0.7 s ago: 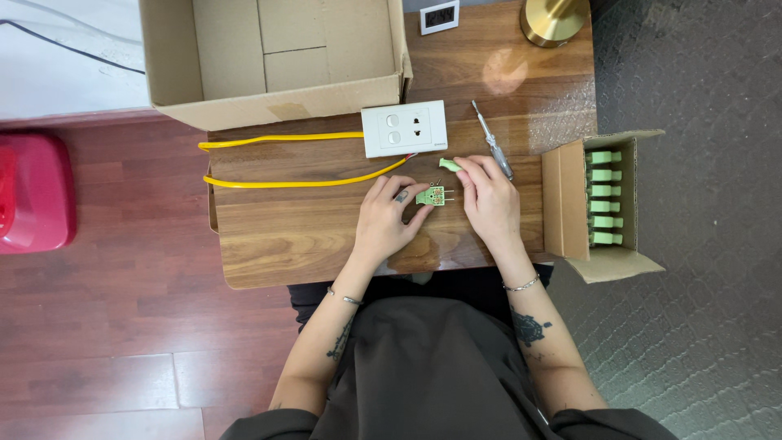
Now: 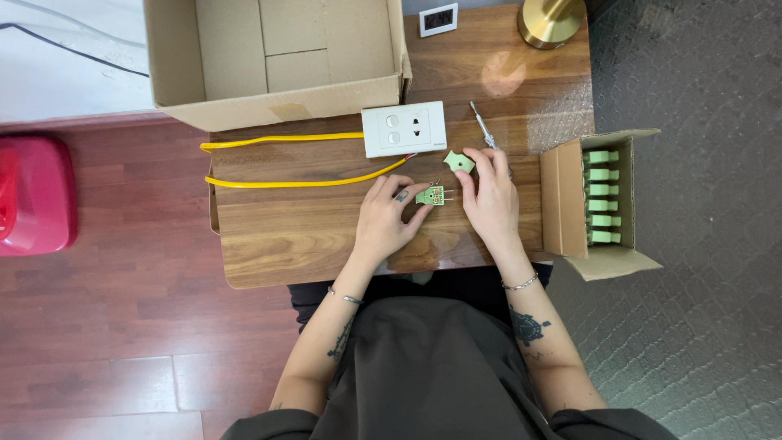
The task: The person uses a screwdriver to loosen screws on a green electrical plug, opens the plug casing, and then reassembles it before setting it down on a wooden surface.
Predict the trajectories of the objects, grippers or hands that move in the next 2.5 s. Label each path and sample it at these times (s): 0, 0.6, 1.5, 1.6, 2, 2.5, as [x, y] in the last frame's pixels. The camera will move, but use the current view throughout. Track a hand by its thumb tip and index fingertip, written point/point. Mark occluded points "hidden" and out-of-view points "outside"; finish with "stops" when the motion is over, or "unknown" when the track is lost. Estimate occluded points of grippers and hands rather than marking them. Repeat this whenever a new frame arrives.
green plug cover: [458, 163] [450, 178] [433, 194] stops
right hand: [458, 171]/[465, 153] [448, 191]/[458, 171] [437, 205]/[439, 186] [437, 205]/[439, 186] [438, 206]/[438, 189] [443, 203]/[442, 196]

